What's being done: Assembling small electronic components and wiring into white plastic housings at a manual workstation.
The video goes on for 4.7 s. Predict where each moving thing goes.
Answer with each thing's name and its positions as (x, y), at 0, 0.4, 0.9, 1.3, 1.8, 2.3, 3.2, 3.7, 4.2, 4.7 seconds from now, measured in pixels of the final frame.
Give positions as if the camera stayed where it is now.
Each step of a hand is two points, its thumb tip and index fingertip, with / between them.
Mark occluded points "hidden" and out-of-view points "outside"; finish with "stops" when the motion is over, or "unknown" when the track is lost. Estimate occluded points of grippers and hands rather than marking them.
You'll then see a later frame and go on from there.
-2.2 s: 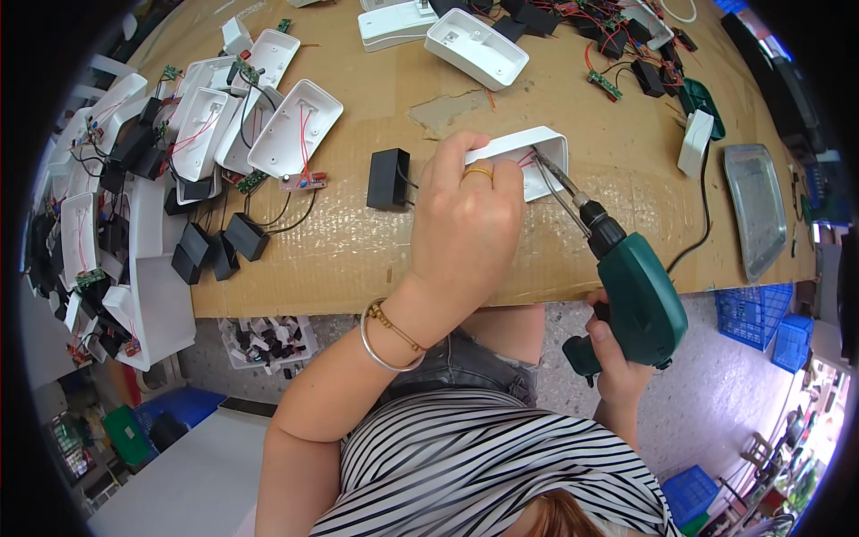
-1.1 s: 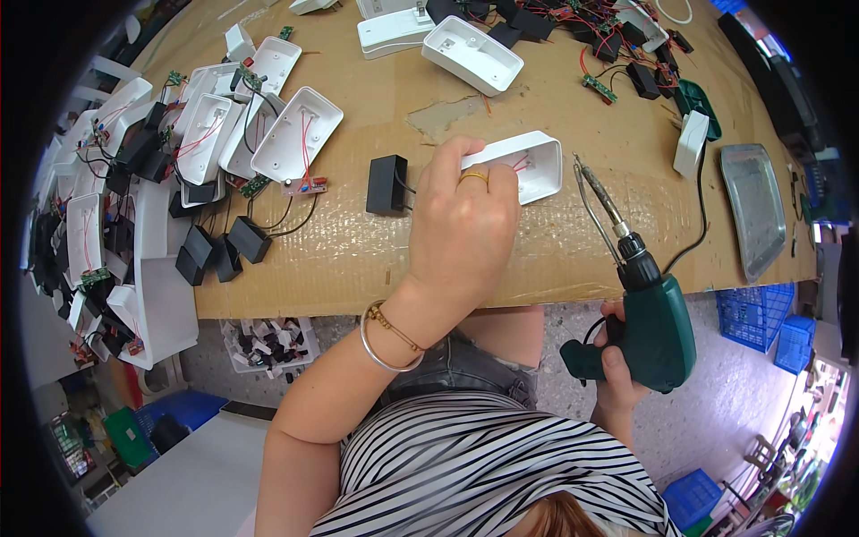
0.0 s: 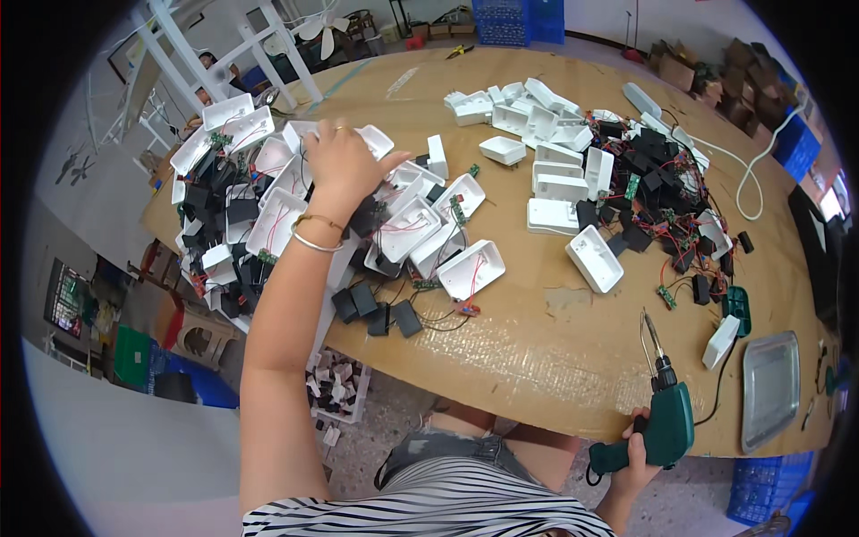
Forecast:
green soldering gun: (667, 420) (667, 425) (667, 423) (665, 425) (697, 416) (693, 427) (711, 442) (713, 439) (699, 432) (672, 429)
white plastic housing: (368, 142) (399, 165) stops
black module with wired circuit board: (368, 216) (358, 198) stops
white plastic housing: (502, 150) (502, 150) (518, 165) (503, 177) (596, 350) (573, 330) stops
black module with wired circuit board: (701, 289) (701, 289) (701, 289) (701, 289) (701, 289) (701, 289) (697, 298) (662, 196) (505, 343) (521, 333)
left hand: (395, 148)/(357, 132) (502, 146)/(496, 141) (507, 174)/(524, 150) (506, 162)/(509, 157) (594, 356)/(589, 332) (659, 309)/(647, 277) (663, 344)/(666, 345) (674, 147)/(676, 149) (538, 279)/(529, 295) (548, 345)/(560, 336)
right hand: (634, 437)/(653, 408) (637, 444)/(653, 413) (636, 440)/(648, 413) (633, 441)/(647, 415) (674, 439)/(673, 407) (668, 446)/(672, 414) (693, 456)/(693, 426) (695, 456)/(696, 426) (676, 452)/(673, 418) (614, 433)/(643, 398)

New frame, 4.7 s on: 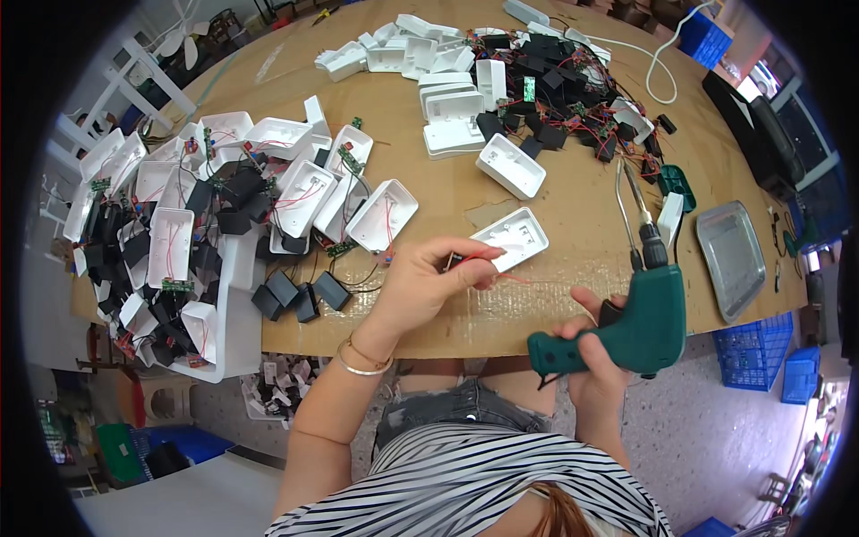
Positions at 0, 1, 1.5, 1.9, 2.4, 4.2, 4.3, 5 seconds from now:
green soldering gun: (652, 315) (638, 307) (662, 354) (644, 377) (618, 358) (621, 352) (621, 352) (624, 345)
white plastic housing: (509, 240) (509, 240) (527, 260) (530, 256) stops
black module with wired circuit board: (452, 263) (402, 301) (424, 315) (425, 300) stops
left hand: (486, 266)/(496, 253) (493, 286)/(490, 279) (529, 286)/(520, 282) (526, 281)/(520, 278) (524, 276)/(519, 267) stops
right hand: (592, 338)/(609, 292) (568, 327)/(593, 291) (618, 372)/(627, 334) (608, 396)/(615, 357) (583, 380)/(601, 347) (585, 380)/(604, 342) (584, 380)/(603, 342) (590, 373)/(608, 340)

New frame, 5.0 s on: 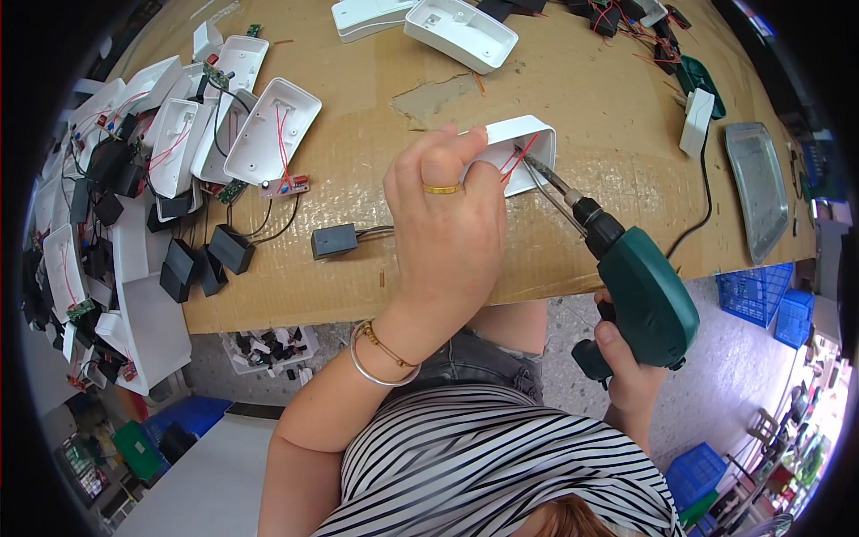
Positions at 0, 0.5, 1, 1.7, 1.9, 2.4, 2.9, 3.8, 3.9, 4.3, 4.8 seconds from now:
green soldering gun: (644, 293) (645, 293) (646, 294) (664, 324) (673, 329) (674, 334) (651, 317) (646, 305) (644, 302) stops
black module with wired circuit board: (334, 240) (334, 240) (334, 240) (334, 241) (334, 240) (335, 241) (334, 238) (338, 206) stops
left hand: (495, 183)/(489, 183) (493, 187)/(484, 183) (491, 186)/(484, 178) (491, 189)/(484, 176) (491, 187)/(485, 177) (510, 187)/(503, 168) (498, 190)/(493, 174) (503, 189)/(502, 179) (504, 190)/(503, 177) (503, 195)/(505, 175) (506, 197)/(506, 177)
right hand: (597, 331)/(621, 280) (598, 330)/(614, 291) (599, 329)/(617, 287) (616, 354)/(644, 296) (623, 355)/(648, 300) (624, 361)/(647, 308) (596, 349)/(626, 294) (590, 342)/(622, 284) (592, 340)/(620, 283) (593, 338)/(620, 282) (594, 333)/(623, 278)

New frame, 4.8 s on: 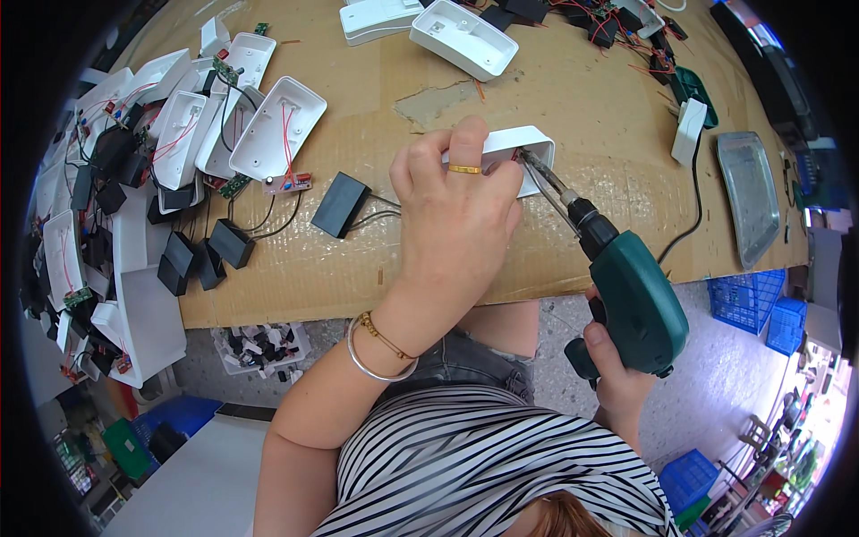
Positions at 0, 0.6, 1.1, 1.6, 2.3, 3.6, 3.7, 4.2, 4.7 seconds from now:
green soldering gun: (636, 297) (639, 300) (639, 295) (640, 296) (648, 319) (637, 296) (637, 295) (638, 294) (645, 306)

